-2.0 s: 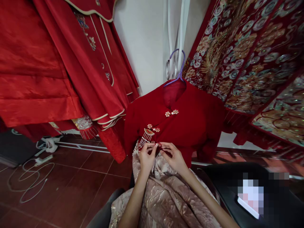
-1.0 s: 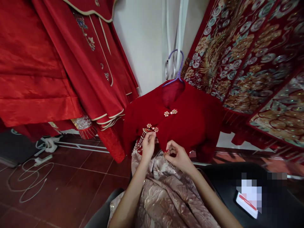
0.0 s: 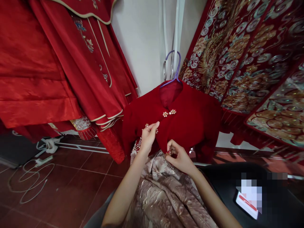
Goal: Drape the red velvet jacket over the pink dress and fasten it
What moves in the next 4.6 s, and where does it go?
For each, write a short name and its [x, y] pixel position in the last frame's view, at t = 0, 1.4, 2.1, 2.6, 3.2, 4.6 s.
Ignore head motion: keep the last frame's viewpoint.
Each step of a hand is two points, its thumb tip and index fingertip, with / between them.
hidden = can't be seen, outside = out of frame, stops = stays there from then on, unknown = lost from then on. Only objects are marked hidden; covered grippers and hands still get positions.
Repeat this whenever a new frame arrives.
red velvet jacket: [172, 124] [176, 123] [176, 114] [174, 124] [137, 148] [137, 148]
pink brocade dress: [162, 190] [161, 179] [165, 173] [165, 173] [166, 175] [167, 177]
left hand: [157, 122]/[161, 125] [140, 106]/[145, 100] [129, 105]/[129, 105] [140, 128]/[140, 127] [145, 101]/[145, 102] [147, 104]/[147, 109]
right hand: [167, 156]/[169, 153] [190, 105]/[194, 86] unknown

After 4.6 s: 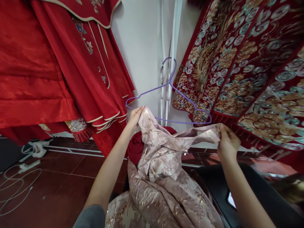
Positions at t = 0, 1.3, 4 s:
red velvet jacket: [136, 148] [136, 148] [170, 122]
pink brocade dress: [164, 179] [161, 175] [164, 191]
left hand: [145, 106]/[145, 111] [125, 115]/[126, 119] [142, 125]/[142, 117]
right hand: [220, 126]/[220, 126] [199, 97]/[196, 95] unknown

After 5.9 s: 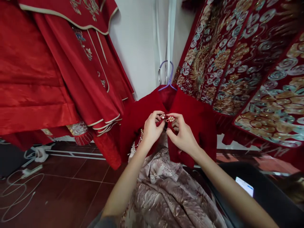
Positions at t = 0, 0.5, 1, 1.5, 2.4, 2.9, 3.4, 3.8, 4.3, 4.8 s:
red velvet jacket: [170, 125] [168, 126] [168, 126] [165, 126] [161, 128] [161, 127] [163, 126] [164, 123] [163, 126] [164, 126]
left hand: [163, 120]/[165, 114] [165, 123]/[163, 119] [164, 123]/[164, 119] [163, 121]/[163, 118] [163, 122]/[163, 119] [164, 121]/[166, 118] [155, 125]/[162, 123] [158, 131]/[163, 125] [149, 133]/[144, 132] [150, 134]/[145, 130]
right hand: [168, 129]/[167, 116] [172, 122]/[167, 116] [173, 121]/[167, 113] [170, 119]/[165, 111] [167, 120]/[163, 116] [165, 119]/[171, 111] [161, 136]/[172, 121] [178, 142]/[181, 137] [157, 151]/[163, 144] [152, 132]/[152, 128]

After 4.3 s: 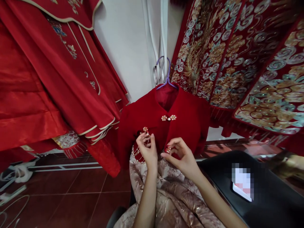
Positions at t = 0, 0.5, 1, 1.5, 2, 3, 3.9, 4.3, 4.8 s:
left hand: [152, 136]/[146, 135] [153, 137]/[146, 132] [152, 136]/[149, 130] [151, 136]/[149, 131] [150, 135]/[149, 132] [148, 140]/[147, 136] [155, 151]/[147, 141] [147, 152]/[131, 145] [149, 152]/[144, 147]
right hand: [163, 155]/[169, 146] [155, 135]/[154, 130] [157, 133]/[153, 131] [155, 133]/[153, 131] [154, 133]/[151, 130] [158, 135]/[158, 134] [163, 152]/[161, 150] [165, 153]/[162, 151] [163, 155]/[160, 154]

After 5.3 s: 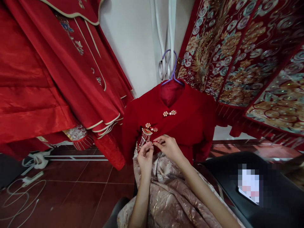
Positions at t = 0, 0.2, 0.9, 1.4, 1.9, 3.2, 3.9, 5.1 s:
red velvet jacket: [169, 124] [169, 124] [169, 124] [169, 123] [169, 124] [170, 124] [172, 125] [178, 122]
left hand: [152, 147]/[150, 143] [153, 146]/[151, 143] [153, 145]/[152, 141] [153, 145]/[153, 142] [148, 144]/[148, 144] [150, 131]/[151, 129] [161, 123]/[164, 123] [150, 111]/[154, 101]
right hand: [156, 143]/[154, 142] [156, 142]/[153, 141] [156, 141]/[153, 140] [157, 141]/[153, 140] [168, 137]/[166, 138] [168, 155]/[168, 153] [175, 159]/[174, 159] [184, 104]/[195, 83]

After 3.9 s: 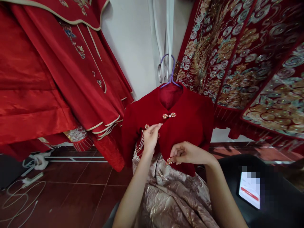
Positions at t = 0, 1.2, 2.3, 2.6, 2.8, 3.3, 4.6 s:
red velvet jacket: [169, 127] [172, 125] [171, 117] [149, 140] [136, 154] stops
pink brocade dress: [166, 191] [166, 191] [166, 191] [166, 191] [166, 191] [167, 178] [170, 185]
left hand: [160, 125]/[162, 125] [149, 113]/[153, 103] [133, 112]/[133, 111] unknown
right hand: [173, 161]/[172, 160] [182, 107]/[192, 86] unknown

